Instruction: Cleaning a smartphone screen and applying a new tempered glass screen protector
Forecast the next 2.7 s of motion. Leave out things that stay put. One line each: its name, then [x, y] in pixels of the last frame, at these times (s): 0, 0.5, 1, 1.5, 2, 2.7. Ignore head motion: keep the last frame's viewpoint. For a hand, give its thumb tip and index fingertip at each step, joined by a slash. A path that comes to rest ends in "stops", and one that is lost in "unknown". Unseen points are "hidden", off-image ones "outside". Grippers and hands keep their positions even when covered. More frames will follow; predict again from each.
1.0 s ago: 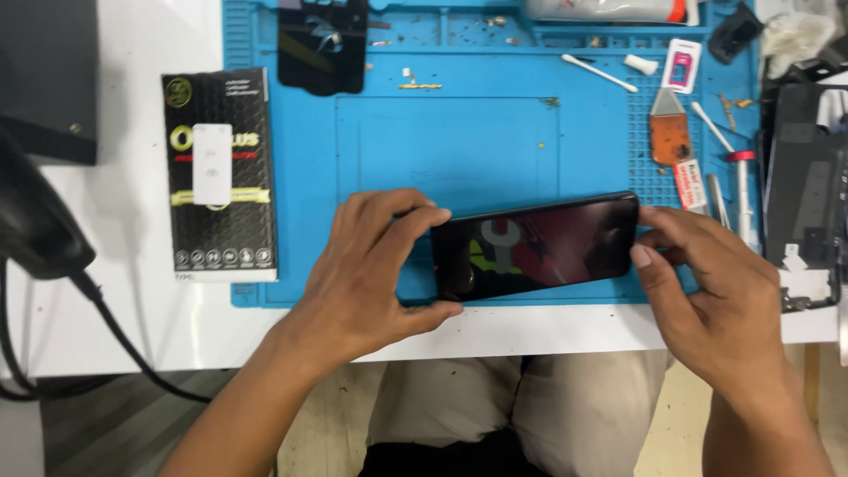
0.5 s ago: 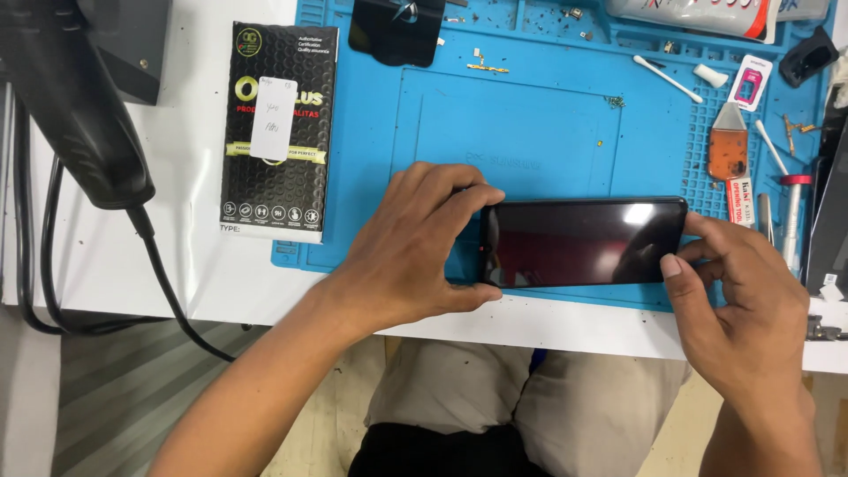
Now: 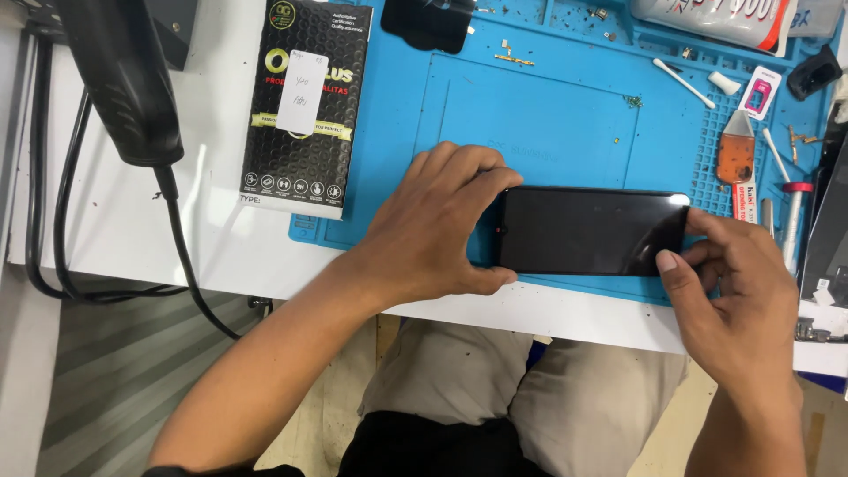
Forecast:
left hand: [507, 278]/[515, 183] [508, 275]/[521, 185] [515, 271]/[522, 181] [514, 269]/[525, 180] [517, 270]/[510, 225] [515, 272]/[498, 218]
right hand: [670, 257]/[693, 213] [699, 253]/[688, 204] [689, 249]/[682, 215] stops

